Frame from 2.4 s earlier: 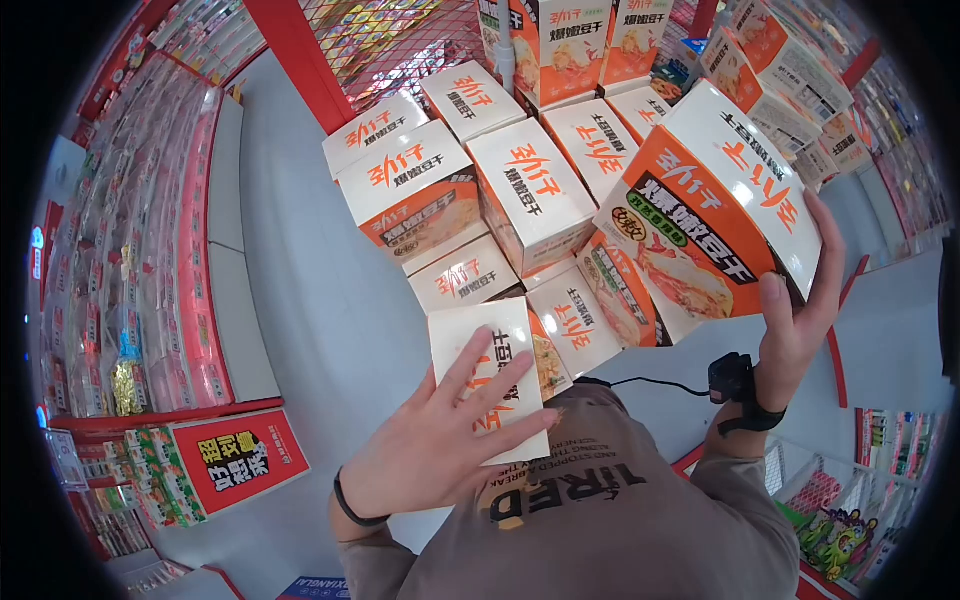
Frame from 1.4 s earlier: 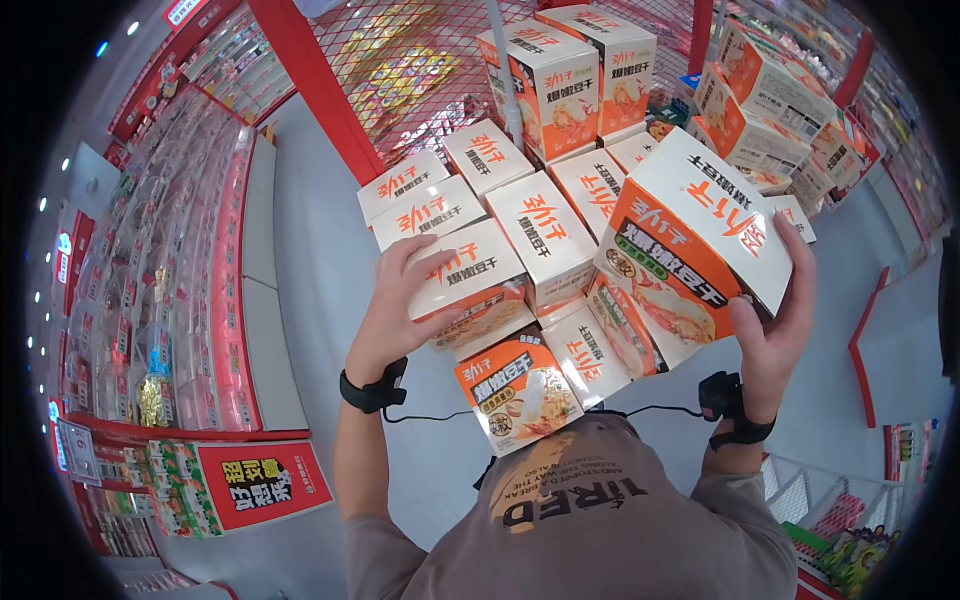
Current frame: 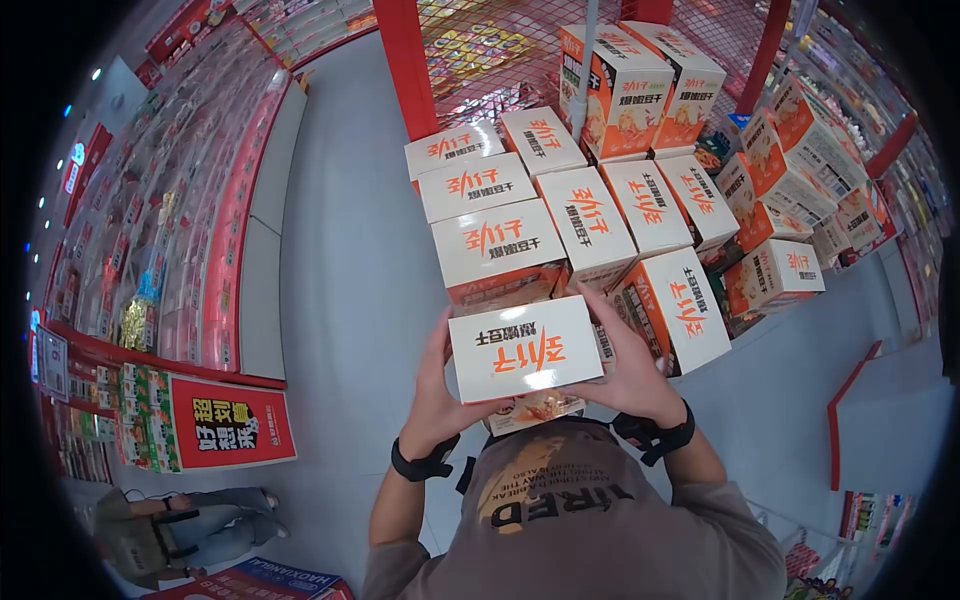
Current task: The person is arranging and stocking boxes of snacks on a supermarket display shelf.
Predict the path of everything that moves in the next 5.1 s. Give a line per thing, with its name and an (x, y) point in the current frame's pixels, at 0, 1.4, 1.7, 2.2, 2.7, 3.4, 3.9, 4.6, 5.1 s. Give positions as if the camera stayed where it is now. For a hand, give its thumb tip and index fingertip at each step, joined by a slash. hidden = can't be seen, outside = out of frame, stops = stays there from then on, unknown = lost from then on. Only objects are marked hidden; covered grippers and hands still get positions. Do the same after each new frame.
white and orange snack box: (525, 352) (573, 370) (538, 323) (518, 307) (501, 315) (501, 313) (510, 309) stops
white and orange snack box: (675, 310) (675, 310) (675, 310) (675, 310) (675, 310) (675, 310) (698, 294) (680, 330) (606, 392)
left hand: (512, 404)/(447, 310) (554, 446)/(534, 346) (473, 358)/(469, 304) (501, 365)/(451, 294) (505, 371)/(490, 349) (509, 364)/(498, 350) (483, 355)/(463, 339) (614, 441)/(639, 337) (519, 461)/(560, 379)
right hand: (562, 399)/(582, 287) (600, 381)/(623, 304) (575, 358)/(606, 300) (559, 346)/(583, 324) (612, 406)/(603, 351) (656, 373)/(710, 290) (672, 357)/(712, 293) (674, 429)/(748, 340) (632, 422)/(646, 343)

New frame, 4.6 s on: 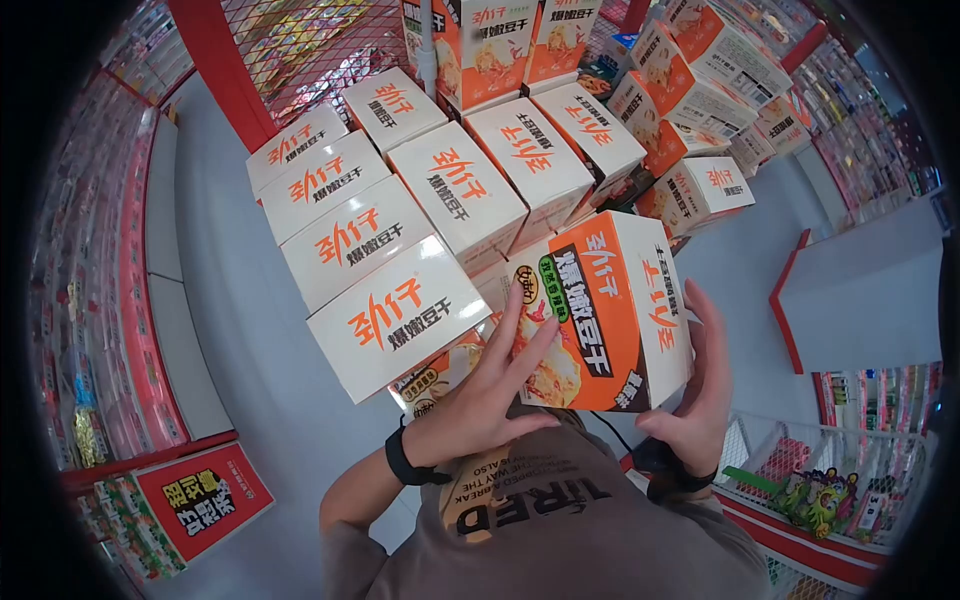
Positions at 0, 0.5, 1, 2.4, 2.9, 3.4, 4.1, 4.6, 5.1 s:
white and orange snack box: (600, 312) (528, 393) (477, 390) (462, 399) stops
white and orange snack box: (701, 195) (701, 195) (701, 195) (698, 212) (601, 274) (526, 298) (545, 297) stops
white and orange snack box: (590, 130) (590, 130) (590, 130) (590, 130) (590, 130) (590, 130) (593, 132) (792, 339) (249, 452)
left hand: (556, 429)/(551, 315) (460, 480)/(473, 382) (468, 482)/(444, 433) (384, 392)/(401, 342) (390, 387)/(399, 339) (389, 387)/(399, 338) (385, 392)/(402, 339) (400, 514)/(209, 317) outside/(94, 509)
right hand: (620, 420)/(686, 288) (571, 404)/(563, 315) (537, 389)/(543, 360) (719, 250)/(725, 186) (619, 337)/(657, 265) (562, 359)/(574, 306) (597, 188)/(635, 128) (841, 434)/(886, 210) (556, 186)/(565, 101)

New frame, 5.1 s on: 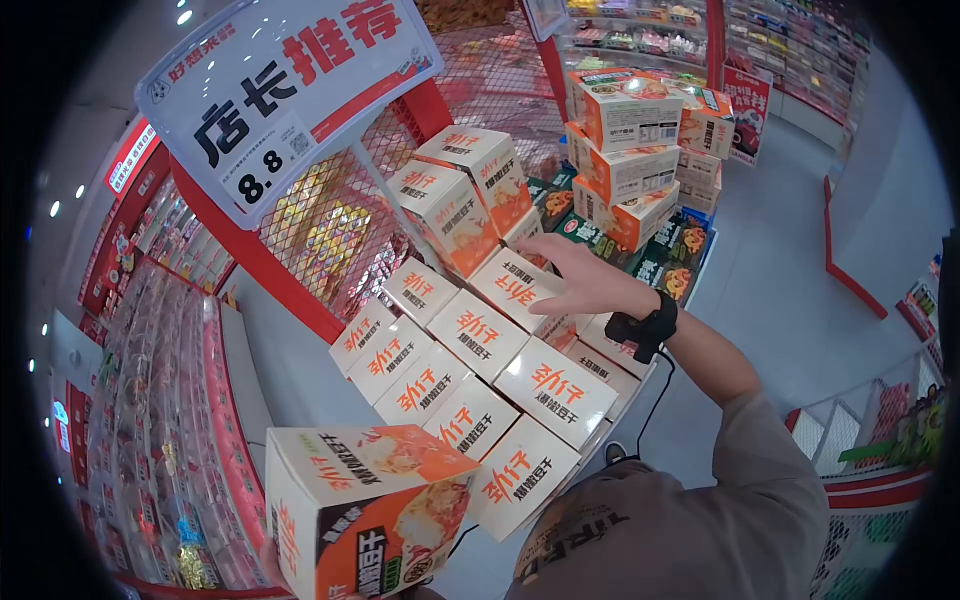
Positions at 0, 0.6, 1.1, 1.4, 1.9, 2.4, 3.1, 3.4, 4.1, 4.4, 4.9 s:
white and orange snack box: (367, 507) (325, 524) (334, 537) (335, 545) (322, 491) (341, 493) (362, 509) (364, 508) (366, 436) (449, 360) (570, 336)
white and orange snack box: (514, 288) (513, 287) (509, 284) (521, 282) (569, 303) (552, 282) (555, 290) (526, 295) (515, 291) stops
left hand: (344, 588)/(251, 541) (304, 589)/(259, 548) (327, 596)/(282, 552) outside/(291, 561) (283, 570)/(222, 516) (304, 570)/(255, 514) (320, 565)/(274, 519) (329, 562)/(278, 519) (424, 518)/(268, 493) (549, 508)/(551, 475) (546, 446)/(591, 401)
right hand: (534, 313)/(520, 246) (523, 328)/(518, 265) (522, 327)/(514, 253) (547, 314)/(509, 238) (598, 332)/(555, 261) (572, 281)/(525, 291) (539, 311)/(537, 247) (516, 309)/(499, 267) (549, 521)/(446, 420) (569, 441)/(494, 281) (632, 397)/(574, 255)

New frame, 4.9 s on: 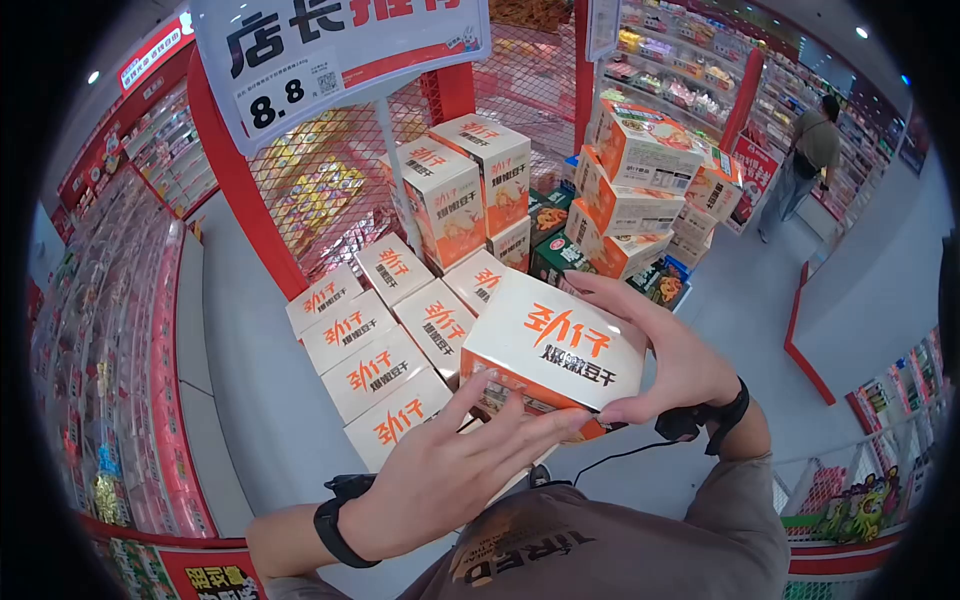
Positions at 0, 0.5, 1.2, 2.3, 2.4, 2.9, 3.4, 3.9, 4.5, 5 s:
white and orange snack box: (552, 352) (571, 336) (543, 253) (542, 270) stops
white and orange snack box: (648, 145) (648, 145) (648, 145) (648, 145) (648, 145) (651, 144) (647, 152) (693, 207) (629, 356) (596, 337)
left hand: (503, 456)/(559, 421) (500, 517)/(511, 455) (469, 525)/(471, 460) (472, 521)/(476, 460) (473, 521)/(478, 461) (570, 486)/(565, 449) (652, 164)/(604, 137) (695, 274)/(662, 225) (627, 411)/(614, 393) (614, 423)/(609, 401)
right hand: (606, 425)/(576, 274) (615, 362)/(593, 254) (548, 282)/(562, 231) (551, 386)/(523, 378) (545, 390)/(521, 379) (696, 153)/(694, 145) (691, 143)/(670, 145) (720, 280)/(703, 215) (670, 374)/(631, 310) (629, 375)/(618, 305)

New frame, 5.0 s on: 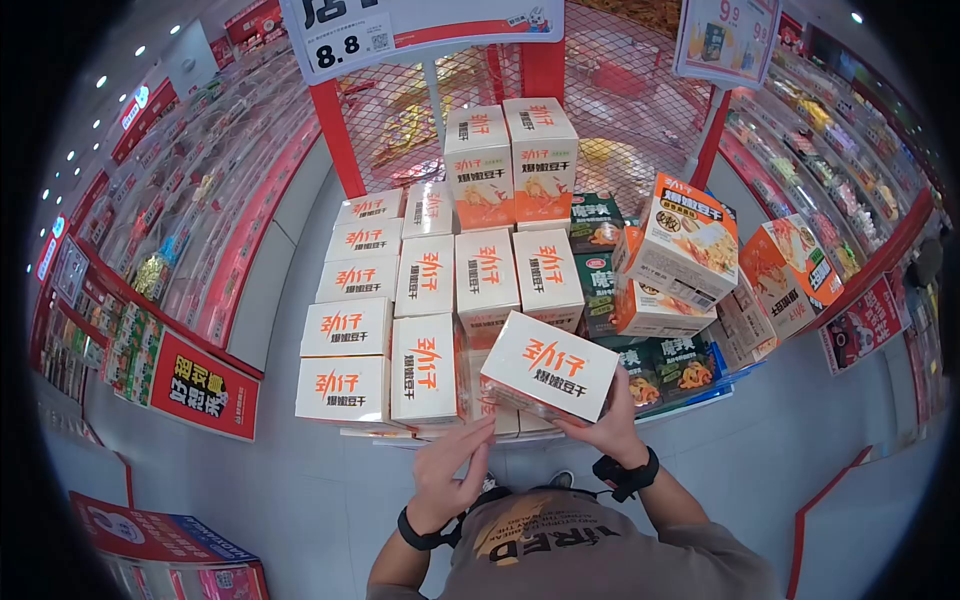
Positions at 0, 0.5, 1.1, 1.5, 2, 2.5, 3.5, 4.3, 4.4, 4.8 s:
white and orange snack box: (549, 367) (527, 376) (490, 366) stops
white and orange snack box: (686, 240) (686, 240) (686, 240) (688, 242) (674, 246) (558, 366) stops
white and orange snack box: (660, 303) (660, 303) (660, 303) (660, 303) (660, 303) (660, 303) (663, 284) (527, 244) (526, 251) (557, 217)
left hand: (482, 447)/(486, 424) (480, 437)/(459, 386) (475, 426)/(483, 387) (478, 430)/(485, 389) (474, 431)/(482, 389) (478, 428)/(485, 391) (477, 441)/(484, 394) (512, 301)/(485, 205) (499, 311)/(490, 197) (515, 219)/(520, 159)
right hand: (556, 424)/(597, 353) (562, 427)/(577, 389) (671, 331)/(681, 326) (719, 260)/(714, 256) (701, 296)/(745, 251) (560, 441)/(594, 381) (705, 303)/(683, 311) (572, 310)/(581, 231) (593, 324)/(585, 237) (570, 267)/(592, 219)

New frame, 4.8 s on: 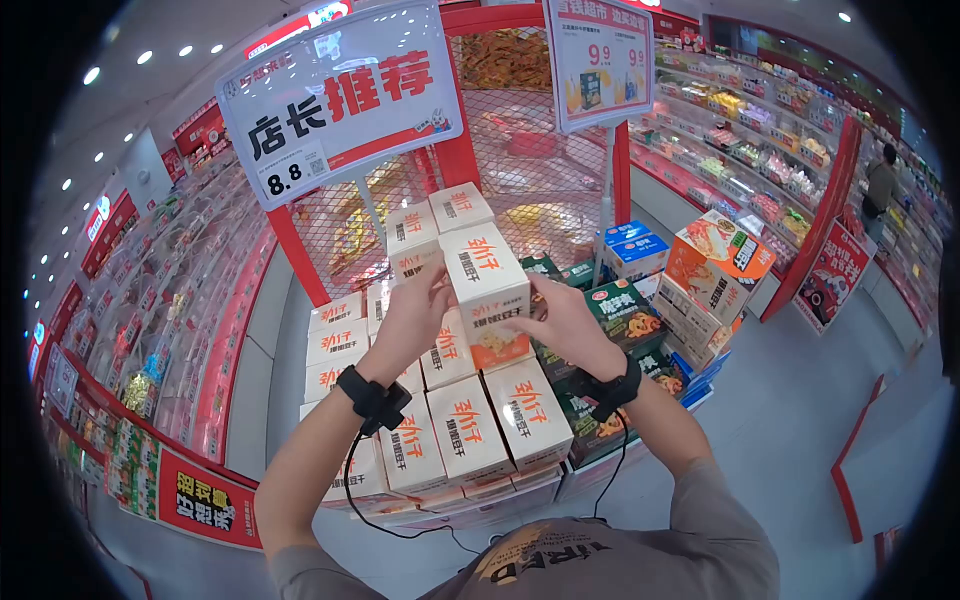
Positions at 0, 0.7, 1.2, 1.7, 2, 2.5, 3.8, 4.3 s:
white and orange snack box: (720, 264) (717, 262) (724, 247) (461, 379) (395, 309) (421, 318) (426, 307) (426, 307)
left hand: (453, 298)/(447, 248) (425, 377)/(437, 312) (446, 418)/(470, 371) (476, 477)/(362, 368) (422, 393)/(387, 328) (442, 377)/(432, 340) (428, 514)/(434, 466) (416, 530)/(417, 495)
right hand: (507, 327)/(516, 282) (762, 249)/(764, 257) (761, 248)/(780, 241) (444, 360)/(459, 255) (424, 351)/(386, 275) (520, 326)/(529, 248) (741, 343)/(697, 354) (724, 314)/(690, 330)

